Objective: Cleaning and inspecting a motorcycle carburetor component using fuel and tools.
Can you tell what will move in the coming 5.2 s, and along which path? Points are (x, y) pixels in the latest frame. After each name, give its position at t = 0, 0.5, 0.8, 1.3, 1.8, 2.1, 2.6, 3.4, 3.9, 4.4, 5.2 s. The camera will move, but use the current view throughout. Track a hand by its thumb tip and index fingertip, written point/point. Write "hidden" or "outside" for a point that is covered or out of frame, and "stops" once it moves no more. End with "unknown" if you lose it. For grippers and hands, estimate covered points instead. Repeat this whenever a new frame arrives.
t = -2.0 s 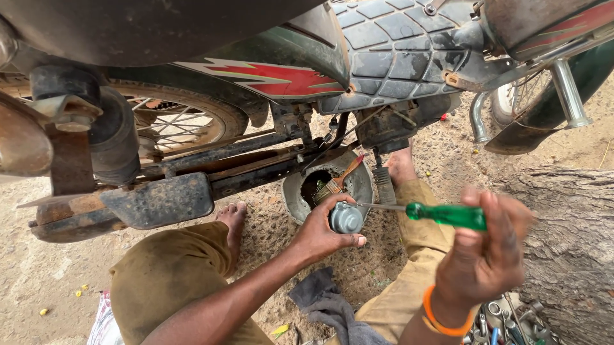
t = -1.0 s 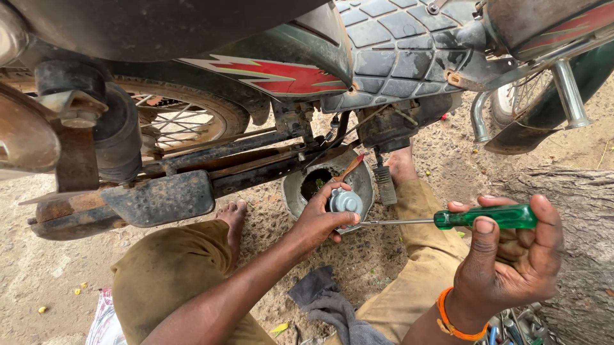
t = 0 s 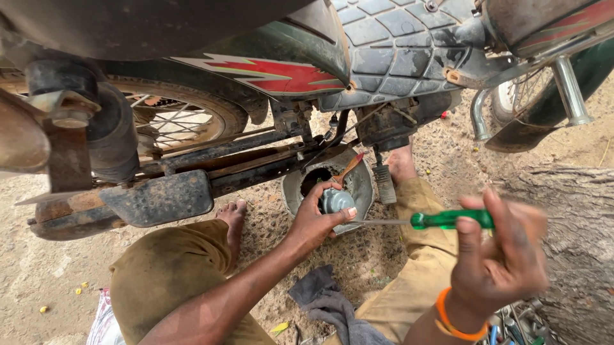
grey metal carburetor: (338, 202) (335, 201) (335, 200) (334, 199) (333, 195) (332, 193) (330, 192) (329, 182) (322, 181) (316, 179) (313, 181)
green-handled screwdriver: (424, 220) (423, 213) (422, 217) (414, 221) (426, 213) (415, 213) (419, 216) (411, 225) (479, 255) (366, 282) (361, 270)
left hand: (354, 215)/(339, 186) (351, 212)/(339, 183) (352, 212)/(339, 183) (351, 212)/(338, 183) (348, 208)/(336, 179) (347, 206)/(334, 178) (346, 204)/(332, 176) (343, 196)/(324, 158) (328, 174)/(323, 157) (331, 174)/(329, 160) (333, 176)/(325, 162)
right hand: (465, 217)/(491, 191) (470, 209)/(495, 176) (456, 206)/(487, 186) (449, 221)/(472, 194) (465, 218)/(507, 179) (449, 213)/(481, 195) (458, 219)/(483, 193) (447, 233)/(466, 217) (511, 299)/(532, 304) (368, 309)/(376, 285) (360, 290)/(371, 270)

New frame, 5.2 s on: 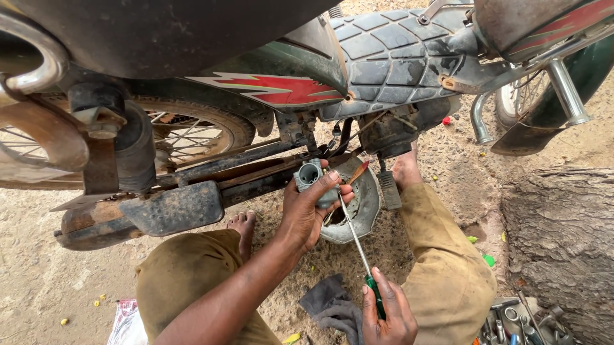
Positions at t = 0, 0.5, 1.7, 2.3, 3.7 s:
green-handled screwdriver: (366, 268) (364, 265) (358, 264) (339, 275) (339, 271)
left hand: (334, 177)/(327, 165) (333, 177)/(326, 165) (339, 189)/(330, 168) (307, 163)/(321, 161) (313, 174)/(321, 167)
right hand: (366, 289)/(376, 269) (364, 288)/(374, 268) (362, 281)/(358, 270) (341, 293)/(350, 276) (341, 291)/(345, 277)

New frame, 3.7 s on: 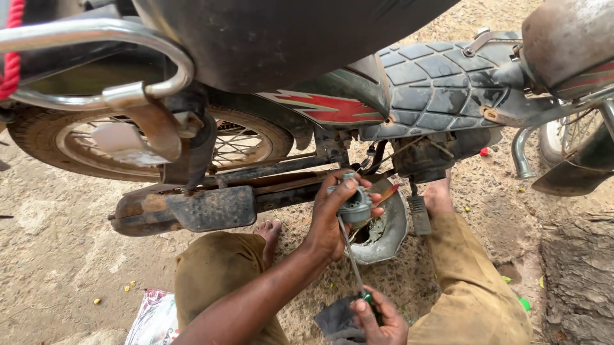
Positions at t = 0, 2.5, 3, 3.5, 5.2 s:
grey metal carburetor: (353, 202) (353, 191) (355, 190) (347, 189) (346, 177)
grey cloth rag: (338, 322) (354, 318) (355, 317) (356, 316) outside
left hand: (351, 183)/(357, 177) (352, 162)/(354, 162) (352, 161)/(357, 165) (346, 158)/(352, 167) (345, 146)/(346, 148)
right hand: (360, 303)/(365, 290) outside/(388, 340) unknown

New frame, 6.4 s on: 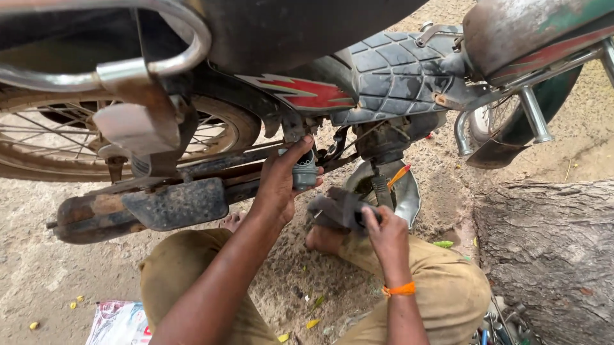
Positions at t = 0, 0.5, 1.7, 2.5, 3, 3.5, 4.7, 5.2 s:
grey cloth rag: (341, 211) (345, 227) (340, 154) (342, 180) (342, 182) (337, 190) (334, 193) (329, 198)
left hand: (308, 141)/(304, 147) (314, 149)/(303, 151) (308, 142)/(304, 148) (315, 145)/(307, 151) (317, 146)/(301, 152) (319, 148)/(305, 153) stops
right hand: (366, 211)/(367, 215) (389, 215)/(385, 223) (341, 149)/(335, 144) (362, 151)/(348, 151) (359, 150)/(346, 148) (352, 159)/(344, 153) (315, 181)/(322, 165) (342, 173)/(327, 165)

